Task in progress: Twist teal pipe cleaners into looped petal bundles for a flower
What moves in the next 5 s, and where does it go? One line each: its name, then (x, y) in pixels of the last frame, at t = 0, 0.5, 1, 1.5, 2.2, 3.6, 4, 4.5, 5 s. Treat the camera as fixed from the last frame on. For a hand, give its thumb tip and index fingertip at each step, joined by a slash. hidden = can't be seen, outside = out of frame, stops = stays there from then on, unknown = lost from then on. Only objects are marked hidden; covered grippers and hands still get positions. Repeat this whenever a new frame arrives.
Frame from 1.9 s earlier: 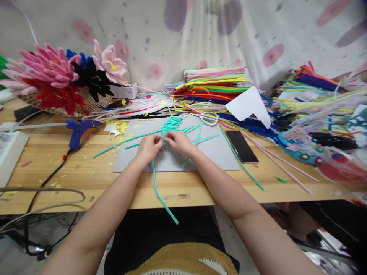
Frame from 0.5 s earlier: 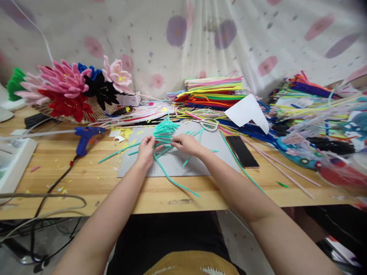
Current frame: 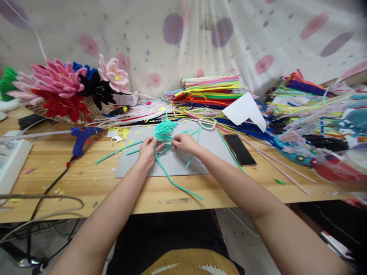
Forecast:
single teal pipe cleaner: (193, 150) (183, 135) (173, 118) (151, 137) (147, 134) (146, 131) (147, 132) (151, 132) hidden

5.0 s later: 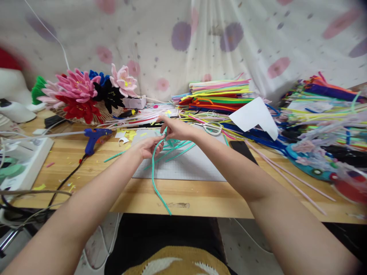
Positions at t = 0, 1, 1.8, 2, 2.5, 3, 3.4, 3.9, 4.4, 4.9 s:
teal pipe cleaner petal bundle with long stem: (171, 141) (169, 128) (176, 127) (178, 127) (177, 127) (176, 127) (174, 129) (171, 145) (173, 139) (167, 136)
left hand: (166, 136)/(164, 139) (163, 123)/(162, 126) (167, 129)/(168, 133) (172, 133)/(172, 135) (173, 133)/(173, 135) (172, 135)/(173, 136) (174, 142)/(172, 141) (165, 145)/(163, 143) (166, 142)/(157, 129) unknown
right hand: (169, 138)/(156, 124) (171, 124)/(167, 115) (170, 137)/(167, 138) (175, 140)/(174, 143) (178, 138)/(178, 145) (178, 138)/(180, 141) (179, 138)/(176, 140) (166, 134)/(164, 138) (159, 129)/(158, 130) (163, 140)/(159, 136)

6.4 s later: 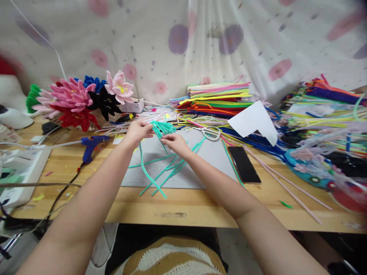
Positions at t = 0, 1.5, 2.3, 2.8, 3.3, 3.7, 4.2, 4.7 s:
teal pipe cleaner petal bundle with long stem: (163, 129) (163, 131) (166, 133) (164, 135) (164, 138) stops
left hand: (154, 125)/(153, 128) (156, 132)/(153, 133) (161, 139)/(157, 139) (158, 135)/(153, 140) (160, 140)/(154, 145) (164, 147)/(158, 149) (162, 146)/(157, 148) (160, 145)/(158, 145)
right hand: (160, 140)/(160, 141) (161, 142)/(163, 144) (163, 143)/(164, 144) (162, 147)/(165, 147) (166, 155)/(169, 154) (160, 153)/(159, 147) (160, 149)/(154, 140) (159, 147)/(154, 144)

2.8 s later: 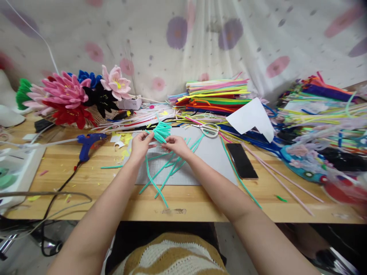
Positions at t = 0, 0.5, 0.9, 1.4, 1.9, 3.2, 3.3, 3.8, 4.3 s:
left hand: (156, 132)/(152, 137) (159, 137)/(153, 143) (163, 145)/(157, 147) (161, 143)/(156, 146) (159, 142)/(156, 142) (158, 141)/(158, 139) (158, 141)/(157, 139) (158, 142)/(158, 141) (159, 144)/(159, 140)
right hand: (161, 145)/(164, 144) (165, 152)/(168, 151) (159, 151)/(157, 144) (158, 147)/(153, 137) (158, 144)/(153, 141) (160, 144)/(158, 138) (159, 145)/(157, 139) (163, 144)/(159, 143) (160, 144)/(159, 146)

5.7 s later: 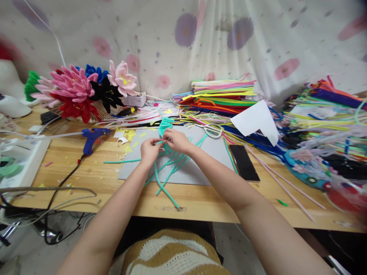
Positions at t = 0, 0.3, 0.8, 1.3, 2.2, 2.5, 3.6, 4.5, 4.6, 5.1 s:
teal pipe cleaner petal bundle with long stem: (166, 130) (166, 131) (168, 139) stops
left hand: (165, 143)/(163, 140) (162, 143)/(161, 142) (165, 142)/(164, 144) (158, 143)/(158, 136) (157, 141)/(158, 142) (161, 142)/(160, 141) (159, 142)/(156, 139) (161, 143)/(160, 141) (160, 143)/(160, 141) (159, 139)/(159, 141)
right hand: (165, 140)/(163, 142) (164, 138)/(163, 140) (163, 138)/(161, 139) (161, 145)/(163, 144) (161, 142)/(160, 140) (163, 142)/(161, 140) (163, 145)/(159, 140) (163, 143)/(161, 136) stops

